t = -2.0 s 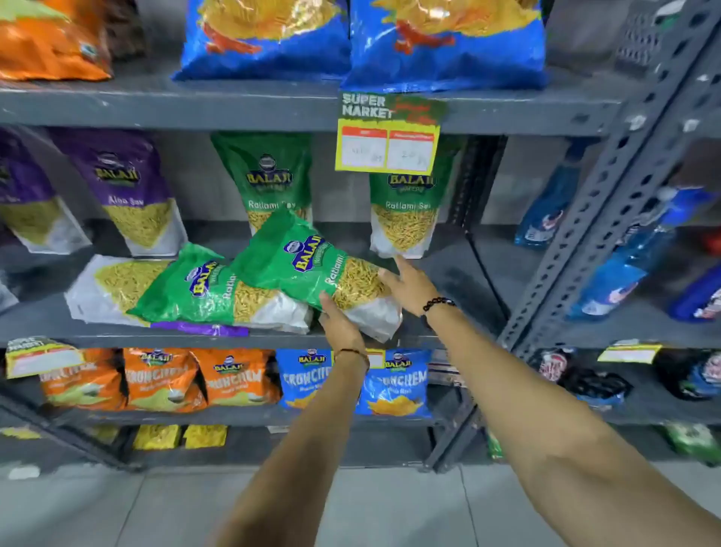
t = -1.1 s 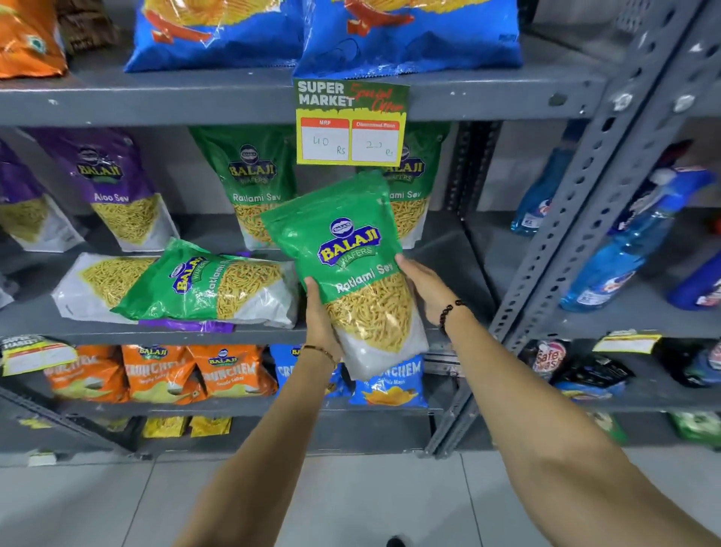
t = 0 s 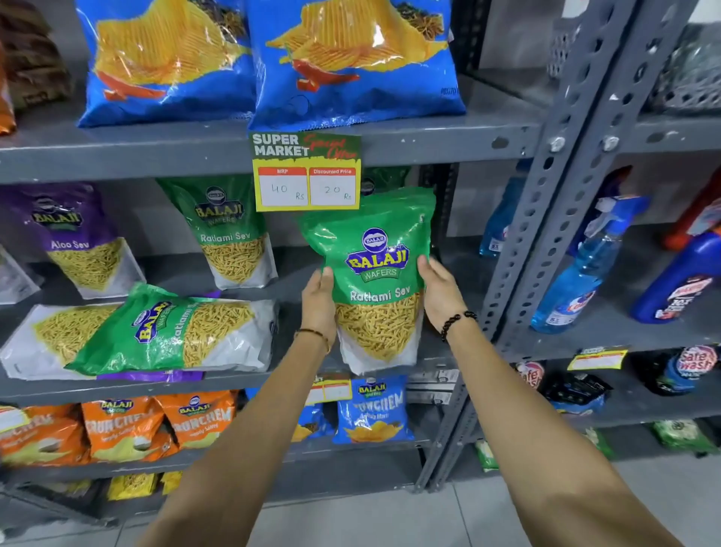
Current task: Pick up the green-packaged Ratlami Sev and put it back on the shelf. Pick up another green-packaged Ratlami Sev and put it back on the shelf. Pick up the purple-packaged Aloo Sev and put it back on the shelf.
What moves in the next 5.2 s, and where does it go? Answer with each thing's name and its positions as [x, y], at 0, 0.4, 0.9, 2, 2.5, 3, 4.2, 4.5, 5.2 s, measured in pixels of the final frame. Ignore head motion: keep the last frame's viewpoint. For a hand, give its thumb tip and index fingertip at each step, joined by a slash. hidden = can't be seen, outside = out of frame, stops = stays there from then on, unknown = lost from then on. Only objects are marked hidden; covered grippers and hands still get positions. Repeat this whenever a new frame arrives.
green Ratlami Sev packet: [375, 282] [378, 260] [379, 257] [384, 264] stops
green Ratlami Sev packet: [175, 334] [175, 334] [175, 334] [188, 331] [191, 316] [94, 326] [241, 269] stops
purple Aloo Sev packet: [65, 337] [65, 337] [65, 337] [65, 337] [65, 337] [65, 337] [65, 337] [65, 337] [50, 352]
left hand: [331, 268]/[326, 271] [335, 249]/[348, 246] [288, 297]/[300, 301] [157, 347]/[196, 359] [151, 333]/[186, 341] [44, 315]/[92, 328] [201, 265]/[216, 267] [159, 279]/[168, 278] [56, 332]/[72, 325]
right hand: [416, 261]/[404, 259] [416, 244]/[410, 240] [399, 289]/[398, 295] [213, 298]/[238, 296] [228, 305]/[236, 308] [183, 341]/[162, 358] [285, 282]/[280, 278] [287, 297]/[293, 288] [116, 371]/[136, 379]

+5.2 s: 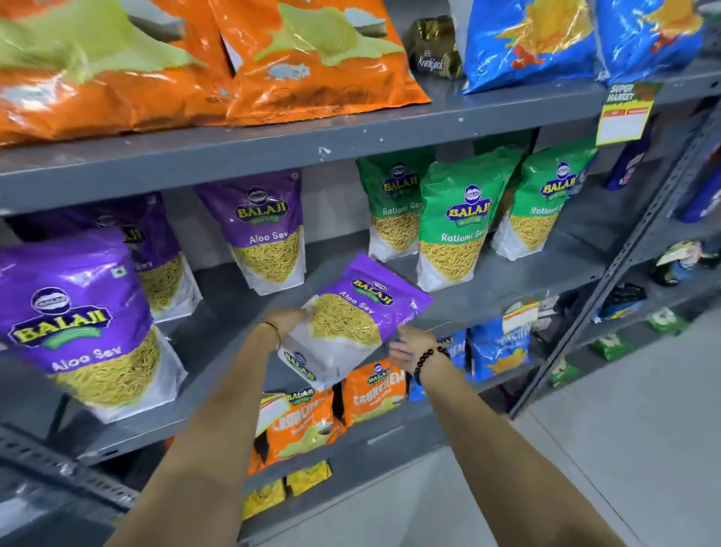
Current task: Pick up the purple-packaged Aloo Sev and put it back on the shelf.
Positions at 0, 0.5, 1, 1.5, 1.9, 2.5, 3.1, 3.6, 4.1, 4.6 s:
purple Aloo Sev packet: [351, 318] [352, 315] [354, 286] [344, 287] [304, 277] [284, 275] [281, 282] stops
left hand: [315, 311]/[308, 307] [309, 316]/[299, 324] [312, 343]/[305, 333] [303, 352]/[299, 322] [282, 331]/[274, 314] [288, 357]/[268, 339] [278, 358]/[261, 343] [279, 358]/[260, 343] [279, 358]/[259, 341] [230, 386]/[207, 380]
right hand: [398, 326]/[395, 336] [376, 320]/[370, 331] [391, 291]/[386, 282] [395, 285]/[375, 270] [338, 270]/[346, 264] [327, 340]/[319, 305] [317, 345]/[320, 315] [317, 345]/[322, 316] [317, 346]/[322, 316] [329, 360]/[339, 319]

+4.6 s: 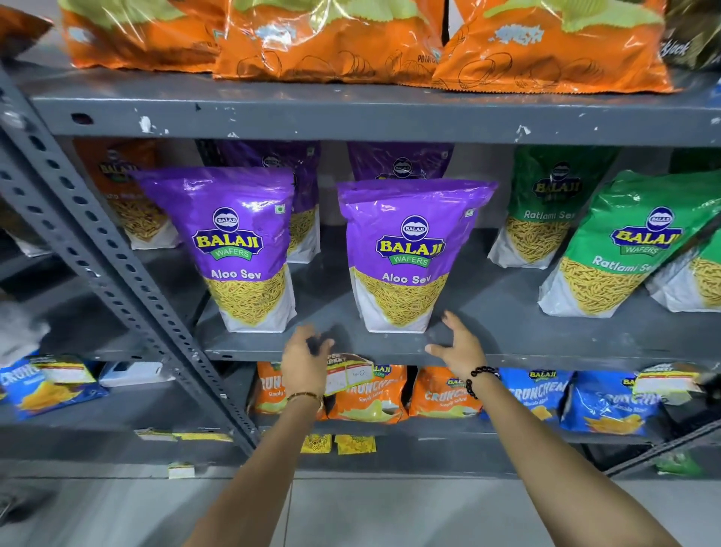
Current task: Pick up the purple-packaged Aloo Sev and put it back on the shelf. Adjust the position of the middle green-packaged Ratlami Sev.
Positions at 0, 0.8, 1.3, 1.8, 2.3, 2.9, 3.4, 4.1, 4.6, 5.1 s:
green Ratlami Sev packet: [623, 248] [623, 248] [623, 248] [623, 248] [615, 248] [600, 258] [597, 257] [600, 259] stops
left hand: [332, 339]/[313, 326] [284, 326]/[221, 315] [300, 335]/[232, 327] [510, 358]/[466, 325] [574, 308]/[531, 287] [556, 319]/[532, 304] [552, 320]/[530, 307] [552, 323]/[527, 308] [550, 345]/[510, 318] [681, 348]/[639, 319]
right hand: [425, 348]/[445, 311] [427, 348]/[446, 316] [428, 348]/[446, 315] [597, 345]/[622, 329] [604, 312]/[612, 283] [590, 319]/[592, 304] [591, 323]/[589, 316] [588, 326]/[587, 311] [603, 346]/[611, 314] outside

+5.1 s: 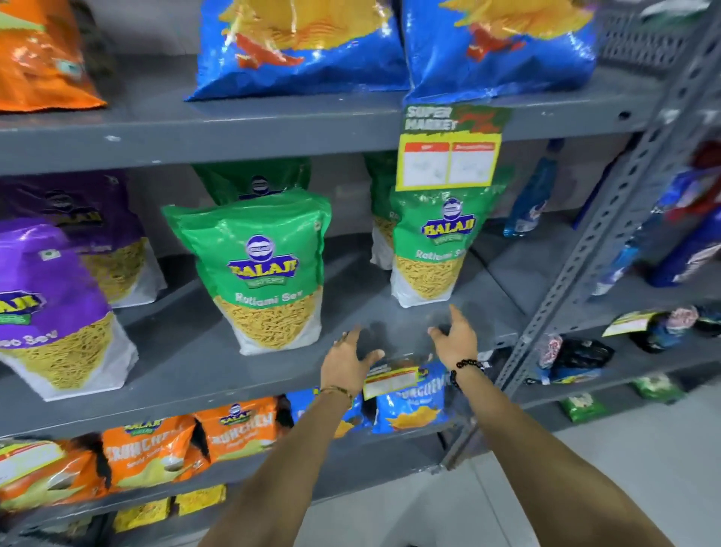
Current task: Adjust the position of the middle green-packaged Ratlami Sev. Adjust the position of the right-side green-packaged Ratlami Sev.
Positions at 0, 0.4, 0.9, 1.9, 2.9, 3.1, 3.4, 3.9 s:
green Ratlami Sev packet: [438, 244] [433, 245] [435, 258] stops
left hand: [381, 349]/[358, 325] [415, 307]/[377, 284] [418, 317]/[393, 298] [420, 314]/[397, 306] stops
right hand: [432, 327]/[452, 307] [439, 299]/[460, 269] [443, 311]/[450, 276] [450, 309]/[455, 280] stops

